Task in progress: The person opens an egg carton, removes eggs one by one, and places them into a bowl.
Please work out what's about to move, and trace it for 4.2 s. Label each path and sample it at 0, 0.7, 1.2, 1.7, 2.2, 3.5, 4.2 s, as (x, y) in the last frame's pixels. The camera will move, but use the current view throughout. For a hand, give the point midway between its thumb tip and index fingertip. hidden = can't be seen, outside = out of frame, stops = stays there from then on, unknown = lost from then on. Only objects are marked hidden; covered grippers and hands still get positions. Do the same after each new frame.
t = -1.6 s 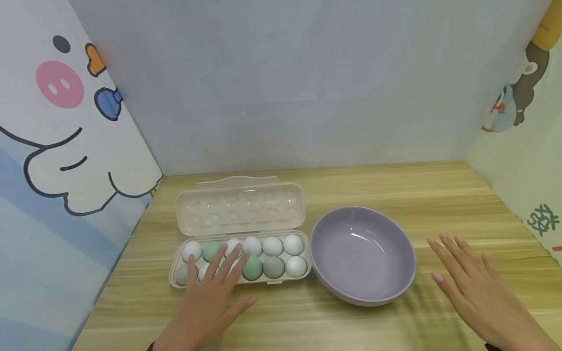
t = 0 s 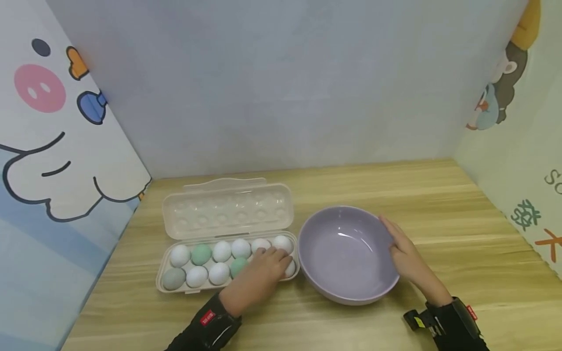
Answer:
white egg: (289, 268) (314, 238) (343, 248) (344, 256) (346, 257) (344, 263) (344, 263)
left hand: (281, 259) (306, 233) (336, 248) (334, 255) (337, 258) (282, 239) (280, 238)

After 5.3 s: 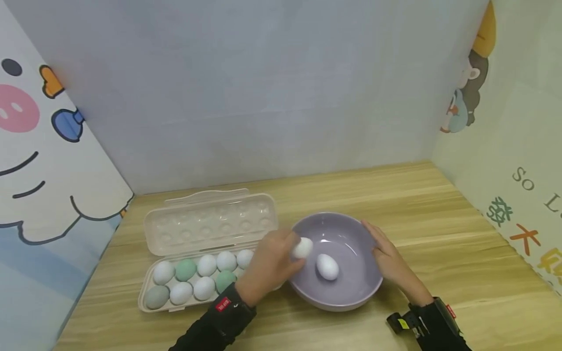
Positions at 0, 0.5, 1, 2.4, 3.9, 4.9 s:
white egg: (302, 248) (307, 259) (307, 265) (310, 272) stops
white egg: (246, 258) (246, 258) (246, 258) (249, 259) (295, 235) (316, 248)
left hand: (296, 249) (300, 259) (300, 260) (247, 254) (286, 233) (307, 244)

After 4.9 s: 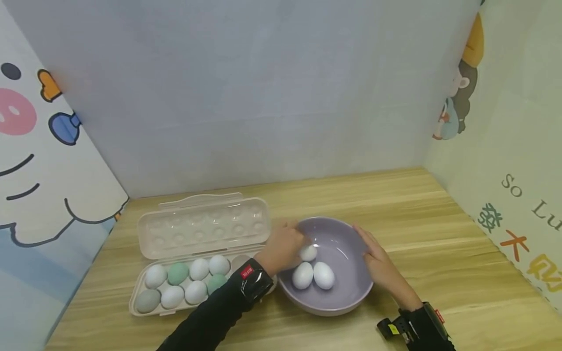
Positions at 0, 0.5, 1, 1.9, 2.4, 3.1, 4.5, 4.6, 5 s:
white egg: (308, 253) (294, 255) stops
grey-green egg: (239, 284) (239, 284) (237, 285) (237, 268) (265, 243) (307, 242) (318, 256) stops
left hand: (300, 248) (269, 241) (235, 281) (241, 268) (272, 242) (309, 243) (309, 242) (298, 236) (237, 242)

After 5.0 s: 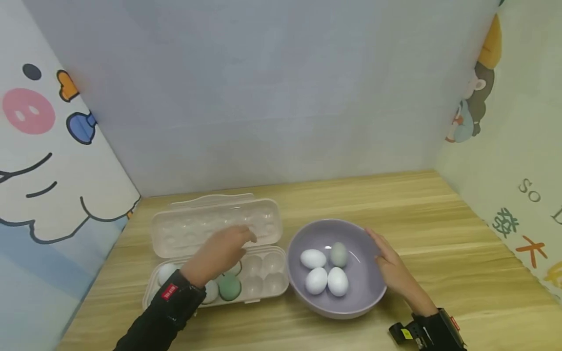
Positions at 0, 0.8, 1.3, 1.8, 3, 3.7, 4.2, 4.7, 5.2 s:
white egg: (234, 267) (232, 265) (236, 261) (292, 257) (319, 271) (313, 267) stops
left hand: (250, 242) (232, 260) (236, 255) (286, 251) (309, 278) (302, 265) (240, 269) (235, 280) (235, 281)

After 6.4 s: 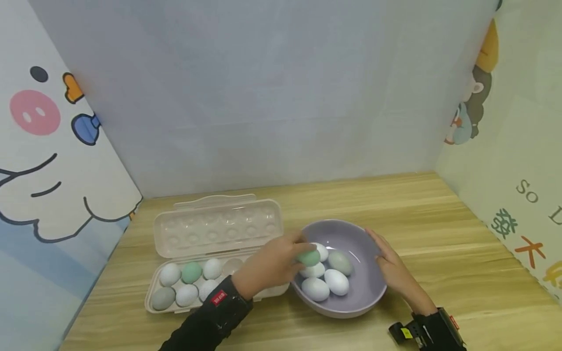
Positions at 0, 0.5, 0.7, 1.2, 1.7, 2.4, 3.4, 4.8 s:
mint green egg: (309, 257) (337, 272) (338, 272) (331, 269) (333, 274) stops
left hand: (305, 253) (329, 266) (329, 266) (322, 264) (325, 268) (327, 268) (267, 252) (219, 260)

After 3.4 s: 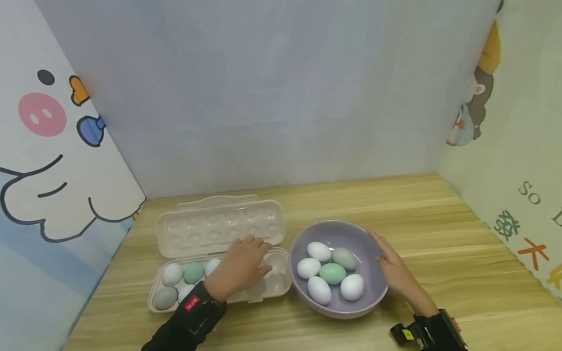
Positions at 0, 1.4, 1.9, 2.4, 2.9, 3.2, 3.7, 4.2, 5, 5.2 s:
white egg: (212, 266) (219, 267) (220, 265) (254, 249) (305, 247) (323, 255) (327, 260) (323, 263) (319, 263) (319, 263)
left hand: (269, 253) (220, 261) (221, 258) (252, 244) (301, 241) (319, 248) (317, 255) (314, 257) (242, 256) (228, 267)

